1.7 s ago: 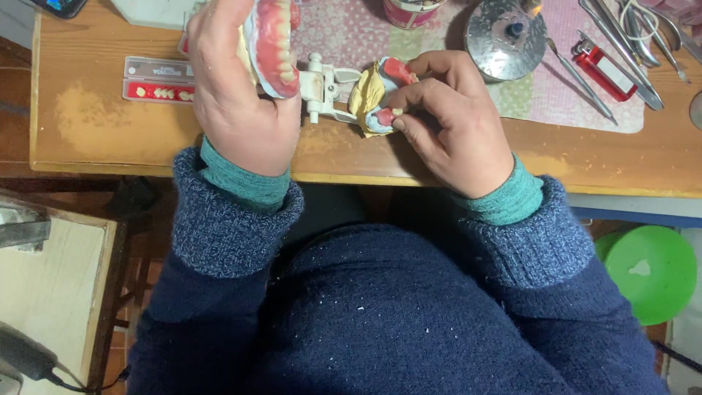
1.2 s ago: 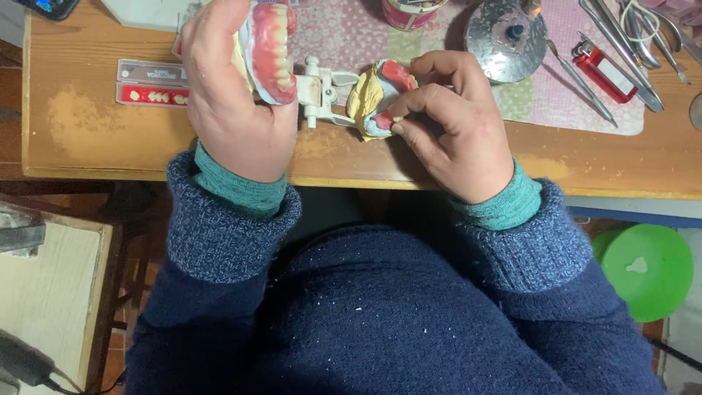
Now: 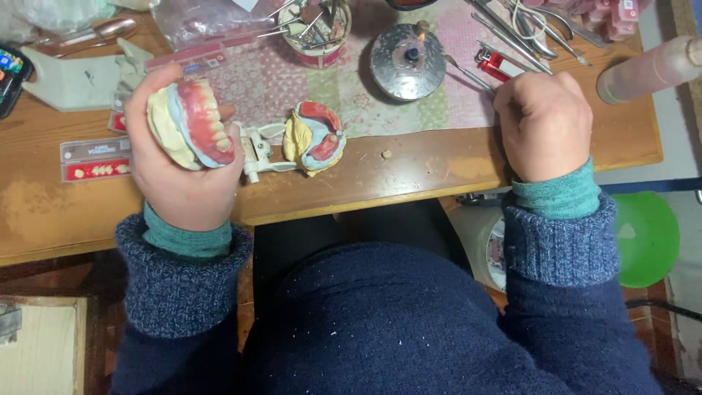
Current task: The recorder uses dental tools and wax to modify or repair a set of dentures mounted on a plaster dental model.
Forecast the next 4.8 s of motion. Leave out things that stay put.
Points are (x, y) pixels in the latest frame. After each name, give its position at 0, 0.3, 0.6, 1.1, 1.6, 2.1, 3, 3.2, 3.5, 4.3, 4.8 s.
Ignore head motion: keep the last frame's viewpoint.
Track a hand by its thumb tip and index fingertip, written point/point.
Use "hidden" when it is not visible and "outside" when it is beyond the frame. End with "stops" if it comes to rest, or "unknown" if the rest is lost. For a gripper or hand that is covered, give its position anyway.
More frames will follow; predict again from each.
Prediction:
hinged dental articulator with plaster models and dentures: (212, 134) (212, 120) (237, 105) (236, 113) (243, 115) (253, 119) (261, 119) (263, 118) (262, 121) (265, 125) (255, 126)
metal wax spatula: (480, 82) (505, 76) (510, 59) (498, 58) (510, 39) (510, 16) (394, 173) (394, 177) (399, 181) (525, 54) (472, 78)
left hand: (236, 130)/(176, 82) (234, 123)/(173, 76) (245, 122)/(185, 66) (245, 128)/(187, 76) (252, 122)/(196, 77) (262, 124)/(206, 82) (274, 122)/(201, 79) (274, 124)/(205, 81) (271, 127)/(205, 81) (271, 122)/(217, 81) (260, 113)/(215, 78)
right hand: (507, 100)/(506, 109) (489, 106)/(488, 76) (496, 60)/(488, 47) (515, 49)/(485, 41) (542, 27)/(514, 33) (533, 13)/(509, 16) (404, 182)/(393, 170) (405, 189)/(392, 177) (409, 190)/(399, 179) (528, 74)/(529, 32) (481, 99)/(477, 96)

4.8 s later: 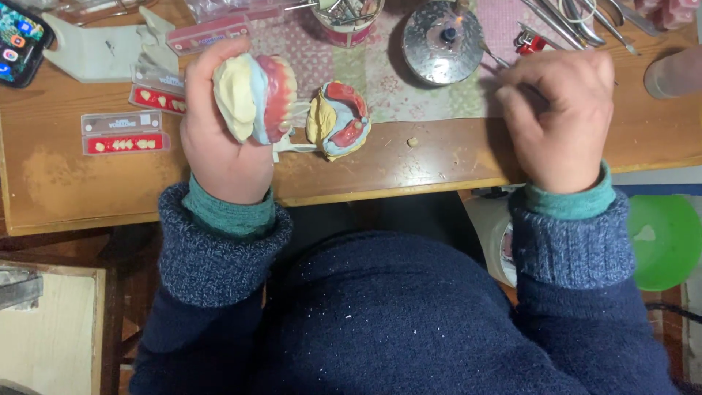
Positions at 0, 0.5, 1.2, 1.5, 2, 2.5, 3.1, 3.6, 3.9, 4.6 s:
hinged dental articulator with plaster models and dentures: (276, 105) (284, 102) (294, 103) (295, 103) (295, 102) (296, 101) (285, 107) (311, 75) (349, 131) (351, 134)
metal wax spatula: (507, 67) (511, 89) stops
small artificial tooth: (412, 142) hidden hidden hidden (350, 133) (351, 132) (324, 168) (332, 168) (342, 155) (340, 153)
left hand: (282, 91)/(238, 51) (282, 92)/(239, 52) (270, 94)/(247, 57) (271, 94)/(249, 56) (273, 97)/(250, 57) (273, 96)/(249, 53) (287, 94)/(272, 51) (317, 65)/(273, 5) (326, 98)/(350, 57) (322, 104)/(351, 43)
right hand: (511, 91)/(508, 86) (415, 149)/(410, 135) (358, 139)/(363, 121) (356, 141)/(354, 119) (352, 144)/(348, 127) (350, 142)/(346, 126) (352, 188)/(333, 66) (343, 196)/(368, 36) (359, 198)/(385, 32) (361, 207)/(357, 69)

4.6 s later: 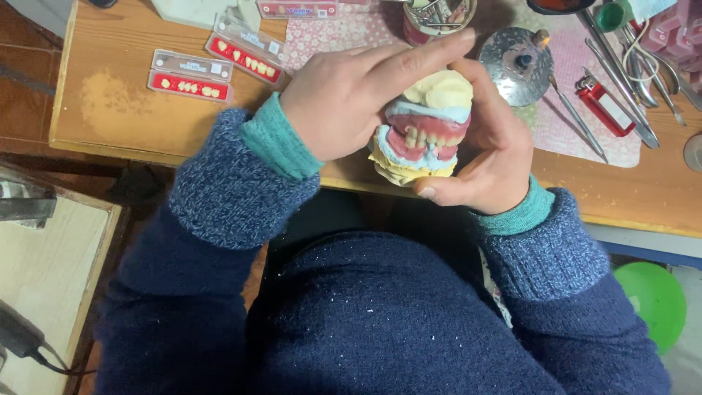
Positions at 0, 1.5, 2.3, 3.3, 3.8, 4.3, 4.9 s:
hinged dental articulator with plaster models and dentures: (426, 125) (425, 121) (336, 85) (324, 95) (315, 93) (332, 103) (339, 104)
metal wax spatula: (578, 120) (578, 120) (578, 120) (578, 120) (574, 122) outside (634, 57)
small artificial tooth: (410, 140) (410, 136) (475, 156) stops
left hand: (401, 93)/(463, 38) (403, 94)/(439, 46) (337, 84)/(301, 33) (335, 92)/(302, 45) (324, 95)/(302, 48) (341, 100)/(322, 53) (345, 104)/(327, 58)
right hand: (418, 194)/(443, 68) (415, 180)/(462, 61) (418, 153)/(413, 118) (460, 163)/(465, 152) (574, 141)/(575, 151) (645, 73)/(664, 63) (662, 62)/(624, 55)

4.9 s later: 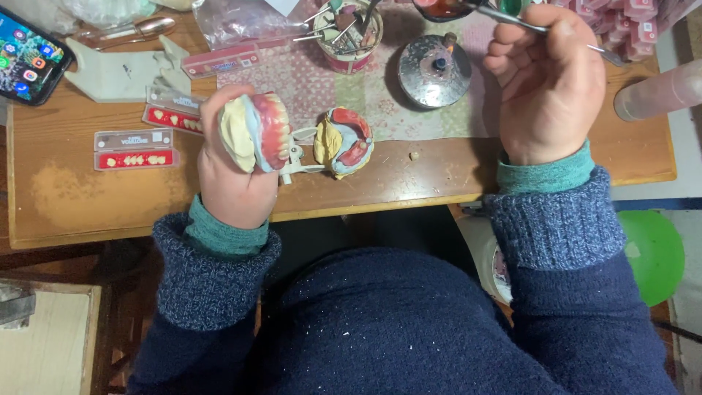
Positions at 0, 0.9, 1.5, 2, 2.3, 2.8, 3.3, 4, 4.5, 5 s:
metal wax spatula: (535, 29) (405, 193) (406, 198) (540, 36) (531, 37) (411, 184) (401, 200) (416, 195) (557, 46) (542, 48)
right hand: (572, 23)/(536, 23) (418, 200)/(406, 192) (417, 206)/(406, 200) (553, 33)/(535, 26) (544, 41)/(525, 34) (425, 191)/(413, 182) (409, 206)/(397, 200) (427, 201)/(416, 198) (568, 47)/(553, 40) (545, 101)/(547, 78)

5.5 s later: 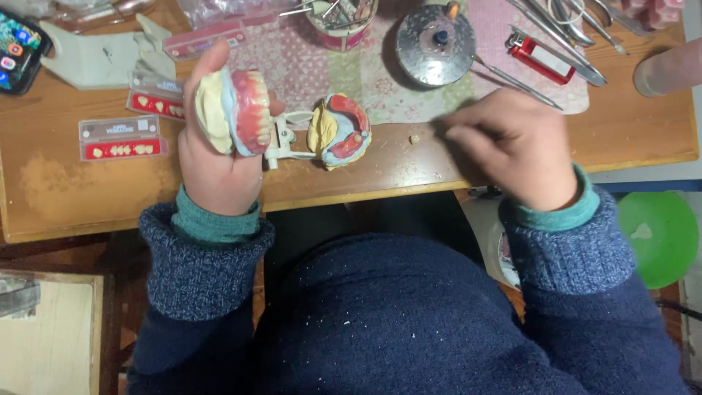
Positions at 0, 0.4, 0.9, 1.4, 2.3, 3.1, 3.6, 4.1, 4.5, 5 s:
hinged dental articulator with plaster models and dentures: (251, 117) (267, 120) (280, 117) (283, 116) (280, 117) (281, 117) (280, 117) (280, 117) (280, 117) (267, 117)
small artificial tooth: (414, 139) (416, 148) hidden hidden (362, 146) (362, 146) (363, 146) (362, 146) (362, 147) (347, 171)
left hand: (257, 114)/(222, 61) (272, 113)/(231, 66) (275, 113)/(239, 65) (278, 113)/(242, 67) (280, 111)/(242, 65) (280, 113)/(243, 67) (280, 113)/(242, 68) (276, 114)/(242, 69) (274, 114)/(240, 70) (274, 114)/(250, 66)
right hand: (458, 123)/(455, 113) (422, 150)/(418, 137) (366, 150)/(374, 136) (364, 155)/(367, 139) (366, 156)/(361, 138) (362, 156)/(360, 140) (363, 155)/(359, 139) (367, 155)/(361, 141) (365, 155)/(361, 141) (360, 187)/(341, 85)

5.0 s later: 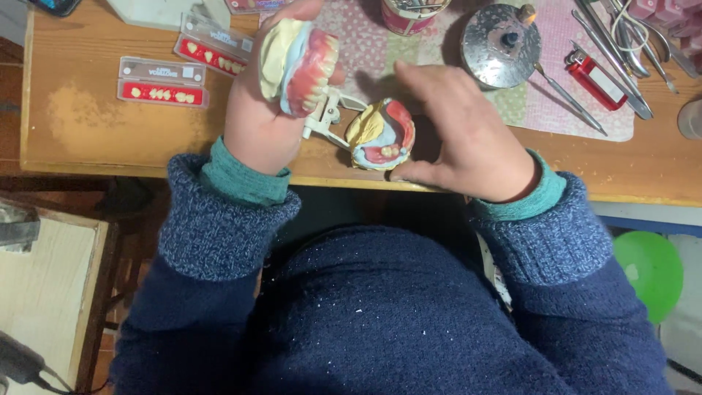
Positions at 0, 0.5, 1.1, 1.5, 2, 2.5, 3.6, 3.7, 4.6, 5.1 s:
hinged dental articulator with plaster models and dentures: (315, 81) (366, 62) (400, 123) (403, 128) (410, 127) (412, 131) (409, 98) (408, 95) (393, 87) (405, 72)
metal wax spatula: (571, 101) (571, 101) (571, 101) (571, 101) (571, 101) (571, 101) (571, 101) (571, 101) (610, 70) (609, 71)
small artificial tooth: (386, 151) (398, 150) (390, 139) (387, 144) (391, 140) (402, 148) (418, 113) (418, 111) (405, 95) (421, 79)
left hand: (321, 80)/(310, 23) (362, 70)/outside (390, 110)/(412, 55) (377, 112)/(419, 54) (387, 180)/(407, 54) (409, 178)/(401, 64) (369, 146)/(379, 60) (372, 140)/(377, 60) (369, 140)/(357, 44) (383, 133)/(371, 35)
right hand: (394, 170)/(402, 59) (388, 192)/(429, 46) (397, 203)/(420, 62) (388, 208)/(414, 72) (389, 207)/(426, 76) (415, 212)/(443, 61) (517, 106)/(541, 58) (562, 91)/(581, 78) (606, 66)/(597, 52) (642, 60)/(591, 49)

